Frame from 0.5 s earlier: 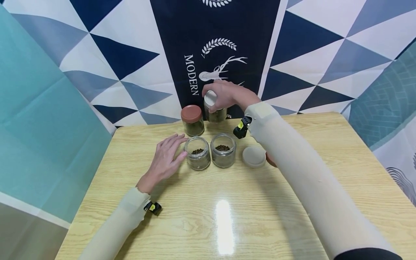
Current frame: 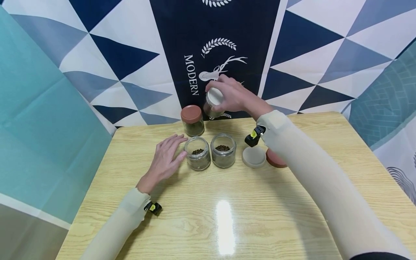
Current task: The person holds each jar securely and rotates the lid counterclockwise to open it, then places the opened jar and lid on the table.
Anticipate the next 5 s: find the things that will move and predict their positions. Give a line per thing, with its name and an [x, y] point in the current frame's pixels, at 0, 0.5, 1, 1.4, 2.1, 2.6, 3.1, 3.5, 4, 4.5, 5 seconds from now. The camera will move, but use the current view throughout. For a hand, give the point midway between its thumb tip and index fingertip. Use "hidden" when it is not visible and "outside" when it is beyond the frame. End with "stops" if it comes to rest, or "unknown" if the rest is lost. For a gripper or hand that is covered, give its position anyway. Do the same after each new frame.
glass jar with dark tea leaves: [213, 107] [213, 100] [214, 100] [218, 104] [228, 112] [235, 116] [237, 120] [236, 127] [231, 137] [228, 139] [226, 141]
white jar lid: [215, 96] [221, 96] [225, 98] [231, 102] [245, 112] [253, 117] [256, 121] [255, 127] [252, 137] [248, 139] [247, 141]
left hand: [194, 145] [195, 146] [192, 145] [192, 144] [191, 145] [191, 145] [190, 144] [192, 140] [195, 139] [202, 139] [220, 144]
right hand: [217, 99] [220, 98] [223, 98] [230, 103] [242, 112] [250, 116] [253, 121] [253, 128] [250, 137] [247, 140] [245, 142]

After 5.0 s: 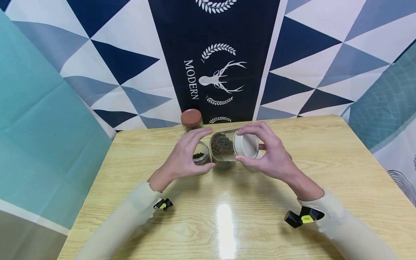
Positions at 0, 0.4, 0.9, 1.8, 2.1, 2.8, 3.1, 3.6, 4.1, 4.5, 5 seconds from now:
glass jar with dark tea leaves: [226, 145] [224, 146] [221, 150] [214, 150] stops
white jar lid: [246, 145] [245, 146] [238, 150] [231, 146] [231, 148] stops
left hand: [219, 147] [230, 147] [234, 149] [228, 149] [228, 150] stops
right hand: [245, 146] [243, 147] [237, 152] [237, 147] [232, 148] [233, 150] [234, 151] [236, 152] [232, 157] [233, 148] [231, 149]

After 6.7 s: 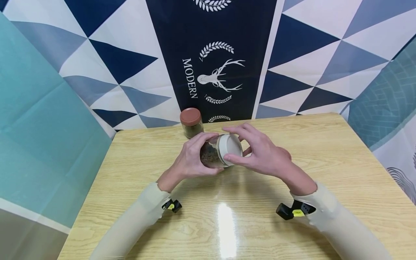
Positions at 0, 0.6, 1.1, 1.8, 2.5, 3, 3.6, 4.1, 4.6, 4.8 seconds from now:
right hand: [232, 143] [230, 147] [232, 154] [231, 144] [232, 150] [233, 156] [233, 143] [231, 148] [234, 158] [233, 158]

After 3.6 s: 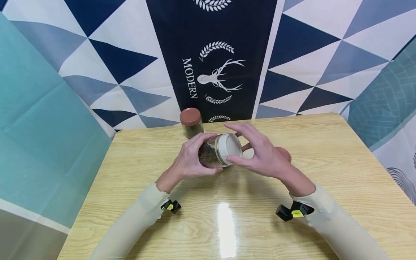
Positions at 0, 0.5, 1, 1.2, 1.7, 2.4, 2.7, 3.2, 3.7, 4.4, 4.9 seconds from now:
white jar lid: [230, 148] [231, 149] [232, 153] [232, 152] [231, 149] [231, 150] [232, 152] [252, 146] [285, 143] [297, 145] [303, 142]
right hand: [233, 143] [231, 148] [234, 158] [233, 158] [232, 143] [231, 148] [232, 154] [251, 146] [284, 143] [297, 146] [304, 143]

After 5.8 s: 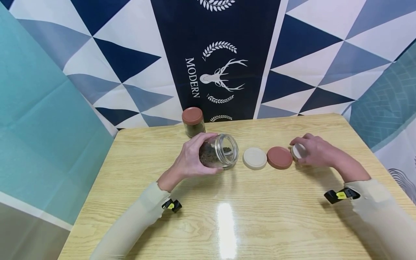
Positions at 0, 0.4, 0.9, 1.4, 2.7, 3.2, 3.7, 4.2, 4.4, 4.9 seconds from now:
glass jar with dark tea leaves: [218, 152] [218, 152] [218, 151] [211, 146] [166, 147] [157, 145] [157, 147] [157, 147] [161, 149] [169, 157]
left hand: [226, 152] [226, 152] [226, 152] [220, 147] [175, 148] [168, 144] [167, 146] [166, 145] [170, 148] [178, 156]
right hand: [303, 154] [302, 156] [302, 154] [300, 150] [300, 148] [300, 150] [298, 149] stops

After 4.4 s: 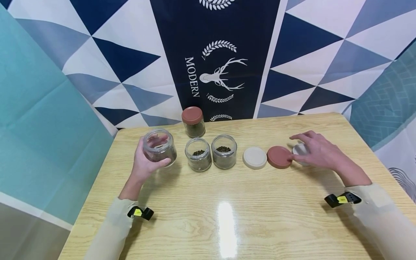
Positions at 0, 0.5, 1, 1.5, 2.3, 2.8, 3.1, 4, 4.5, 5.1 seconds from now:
glass jar with dark tea leaves: [161, 149] [169, 157] [171, 159] stops
left hand: [170, 147] [178, 156] [180, 159] [179, 159] [168, 141] [162, 128] [169, 132] [174, 137] stops
right hand: [297, 148] [296, 148] [294, 149] [294, 150] [291, 142] [289, 126] [283, 129] [259, 123] [233, 117] [207, 112]

